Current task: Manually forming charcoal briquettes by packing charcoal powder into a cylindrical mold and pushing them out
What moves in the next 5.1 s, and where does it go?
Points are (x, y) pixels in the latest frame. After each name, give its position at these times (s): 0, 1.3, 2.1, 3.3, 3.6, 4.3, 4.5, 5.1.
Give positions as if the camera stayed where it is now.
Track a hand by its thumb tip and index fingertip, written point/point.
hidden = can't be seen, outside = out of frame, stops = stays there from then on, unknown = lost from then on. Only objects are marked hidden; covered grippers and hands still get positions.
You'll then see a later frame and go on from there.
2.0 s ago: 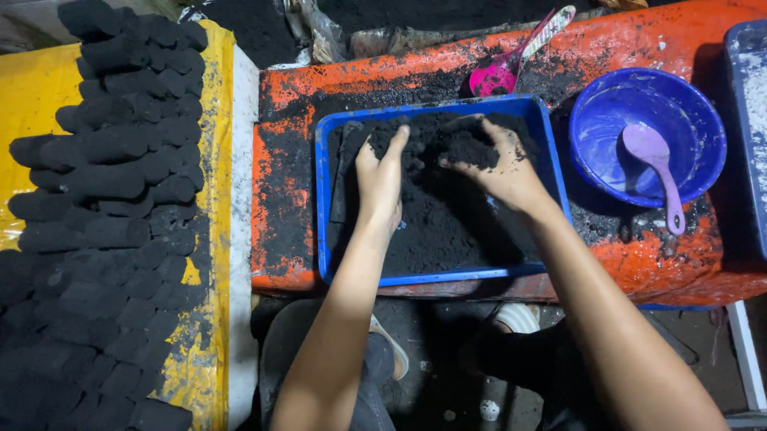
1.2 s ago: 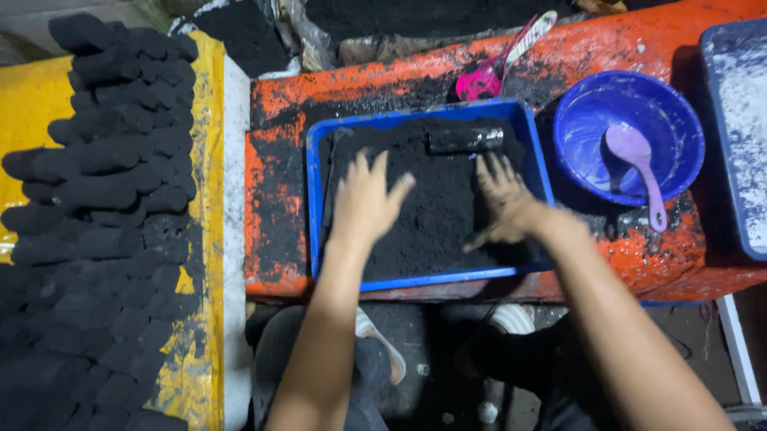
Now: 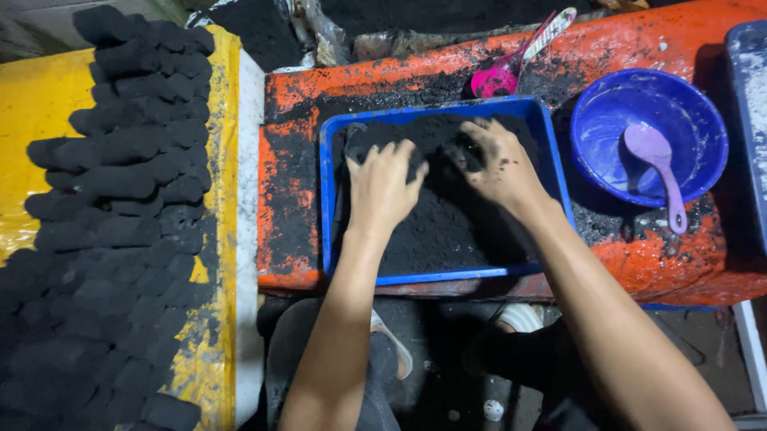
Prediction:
left hand: (424, 170)/(415, 150) (435, 235)/(392, 215) (445, 198)/(426, 178) (451, 183)/(432, 166) (409, 144)/(417, 165) (407, 146)/(403, 156) (411, 170)/(409, 162) (405, 157)/(406, 171)
right hand: (456, 158)/(452, 125) (491, 239)/(518, 213) (454, 189)/(471, 166) (447, 199)/(451, 153) (460, 156)/(471, 150) (511, 135)/(506, 128) (511, 159)/(509, 135) (406, 224)/(397, 187)

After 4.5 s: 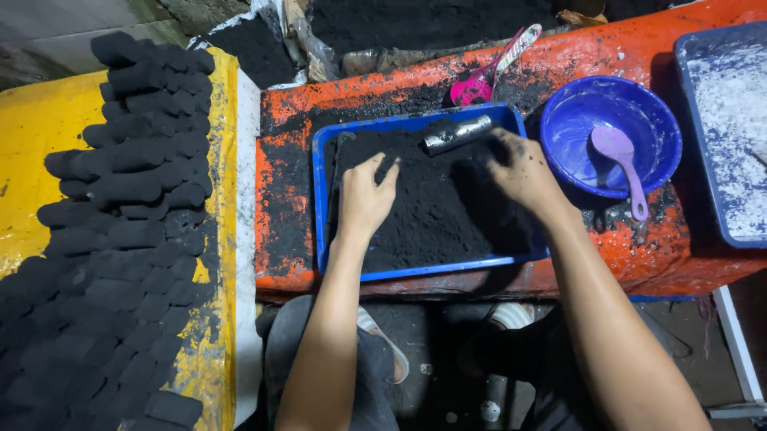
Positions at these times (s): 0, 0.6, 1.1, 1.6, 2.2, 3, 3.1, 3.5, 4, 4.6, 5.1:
left hand: (394, 168)/(393, 161) (389, 157)/(391, 170) (398, 165)/(397, 183) (403, 182)/(395, 172) (448, 180)/(422, 153) (413, 145)/(394, 158) (401, 146)/(385, 161) (420, 151)/(416, 161) (429, 216)/(440, 189) (399, 173)/(388, 152) (401, 150)/(394, 160)
right hand: (485, 156)/(483, 135) (394, 222)/(385, 188) (437, 160)/(439, 154) (463, 157)/(457, 161) (463, 172)/(463, 144) (444, 180)/(456, 137) (437, 168)/(441, 128) (473, 157)/(475, 160) (470, 212)/(476, 169) (419, 253)/(418, 161) (428, 197)/(418, 175)

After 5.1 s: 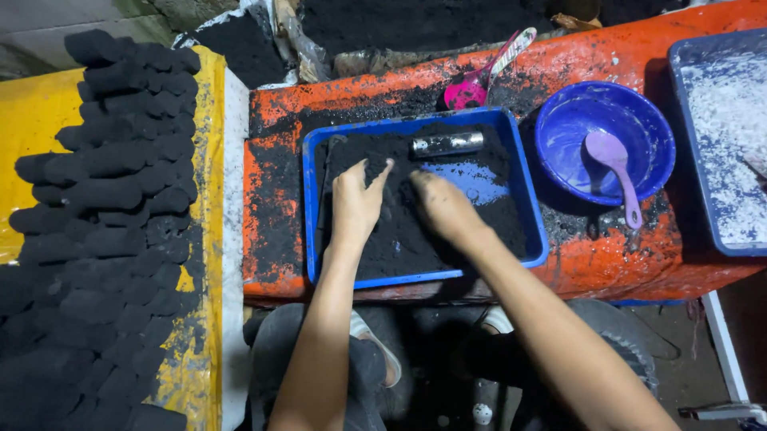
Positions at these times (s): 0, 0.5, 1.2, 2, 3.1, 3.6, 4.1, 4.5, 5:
left hand: (392, 157)/(385, 166) (382, 177)/(380, 162) (387, 171)/(379, 174) (410, 171)/(383, 167) (394, 176)/(380, 171) (442, 199)/(395, 179) (367, 151)/(376, 156) (390, 156)/(388, 155) (395, 175)/(387, 167)
right hand: (420, 203)/(410, 180) (455, 168)/(451, 142) (483, 160)/(473, 152) (409, 209)/(410, 158) (488, 141)/(492, 144) (424, 239)/(431, 162) (416, 163)/(423, 142) (439, 140)/(445, 127) (448, 151)/(449, 134)

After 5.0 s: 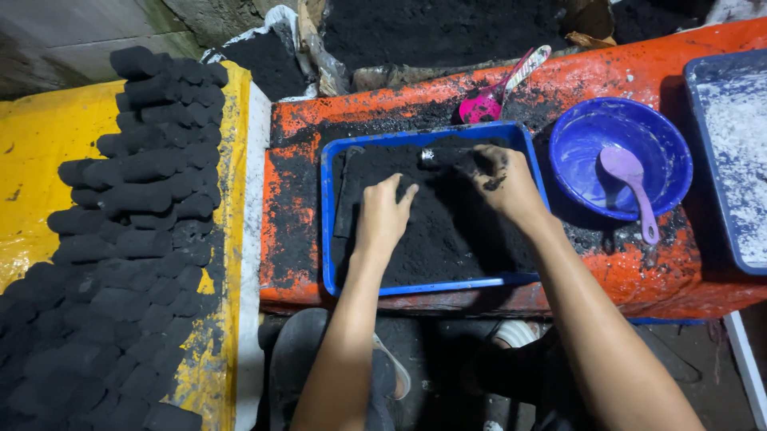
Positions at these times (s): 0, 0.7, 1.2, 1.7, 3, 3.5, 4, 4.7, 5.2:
dark cylindrical plunger rod: (349, 192) (380, 166) (418, 153) (439, 148) (483, 147) (495, 161) (511, 164) (506, 140) (498, 143)
left hand: (412, 187)/(403, 179) (387, 195)/(355, 158) (416, 186)/(403, 150) (418, 168)/(388, 135) (400, 180)/(376, 156) (400, 220)/(364, 218) (407, 230)/(366, 240) (418, 214)/(408, 201) (415, 215)/(402, 204)
right hand: (465, 164)/(465, 148) (410, 188)/(407, 161) (404, 168)/(421, 134) (431, 161)/(443, 132) (461, 152)/(479, 128) (461, 161)/(475, 134) (463, 165)/(475, 140) (482, 135)/(506, 104) (466, 142)/(488, 124)

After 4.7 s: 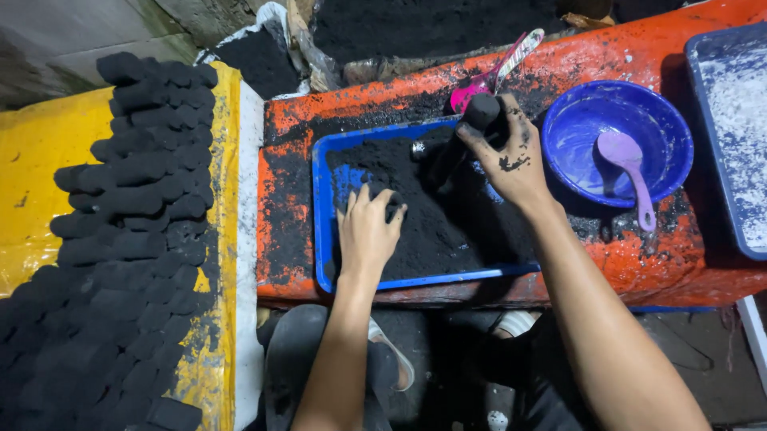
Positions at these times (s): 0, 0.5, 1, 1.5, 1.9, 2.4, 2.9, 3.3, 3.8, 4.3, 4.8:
dark cylindrical plunger rod: (467, 134) (456, 138) (459, 107) (322, 185) stops
left hand: (404, 210)/(394, 197) (402, 211)/(389, 199) (403, 209)/(384, 198) (407, 225)/(413, 220) (381, 195)/(368, 178) (420, 198)/(392, 178) (389, 157)/(390, 169) (391, 167)/(392, 176) (395, 169)/(393, 179) (368, 167)/(370, 177) (408, 181)/(395, 168)
right hand: (462, 128)/(485, 94) (445, 135)/(466, 116) (459, 110)/(479, 100) (339, 174)/(353, 147) (451, 196)/(462, 143) (418, 243)/(413, 176) (420, 188)/(423, 155) (429, 156)/(435, 148) (453, 149)/(454, 141) (471, 228)/(453, 158) (411, 213)/(409, 166)

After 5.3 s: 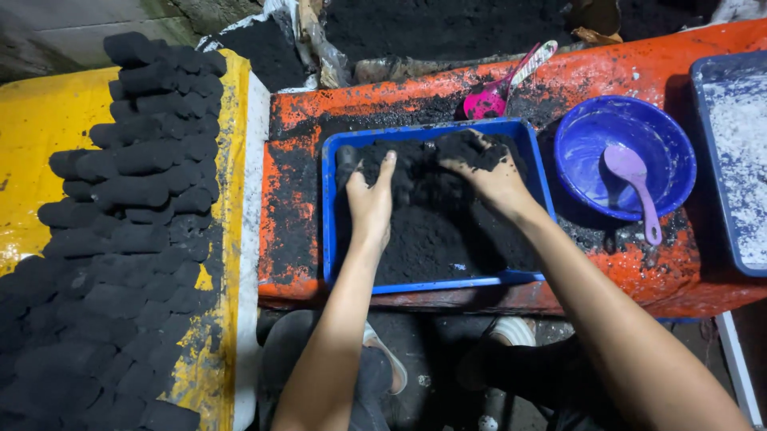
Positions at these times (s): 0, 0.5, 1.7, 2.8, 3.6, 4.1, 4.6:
left hand: (390, 151)/(387, 157) (411, 159)/(411, 165) (421, 165)/(420, 181) (469, 233)/(406, 182) (425, 188)/(425, 197) (417, 185)/(418, 197) (409, 169)/(408, 178)
right hand: (433, 155)/(446, 133) (466, 142)/(467, 140) (419, 258)/(435, 166) (491, 151)/(493, 146) (490, 161)/(487, 146) (497, 163)/(492, 147) (424, 247)/(426, 195)

